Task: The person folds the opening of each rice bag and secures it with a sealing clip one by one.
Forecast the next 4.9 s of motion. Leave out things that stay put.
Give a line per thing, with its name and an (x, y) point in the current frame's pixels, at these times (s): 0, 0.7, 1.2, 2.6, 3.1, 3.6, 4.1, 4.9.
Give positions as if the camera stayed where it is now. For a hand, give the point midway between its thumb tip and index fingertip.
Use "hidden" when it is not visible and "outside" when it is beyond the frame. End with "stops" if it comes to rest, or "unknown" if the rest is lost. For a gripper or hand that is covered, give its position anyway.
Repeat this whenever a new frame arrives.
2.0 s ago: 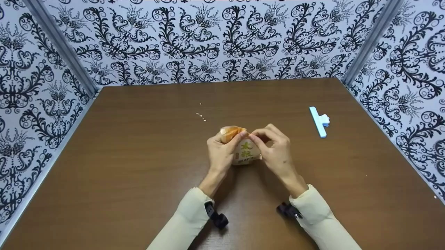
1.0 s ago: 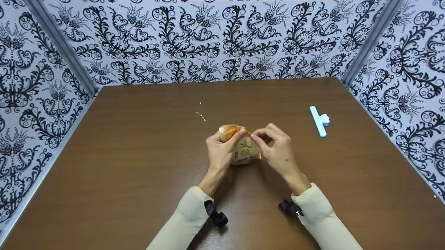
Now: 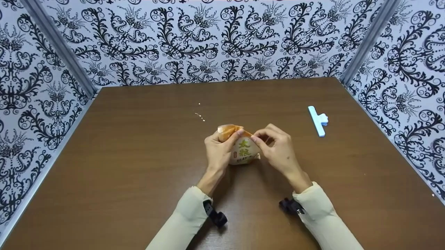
right hand: (253, 140) (255, 141) (256, 141) (258, 142) (259, 143) stops

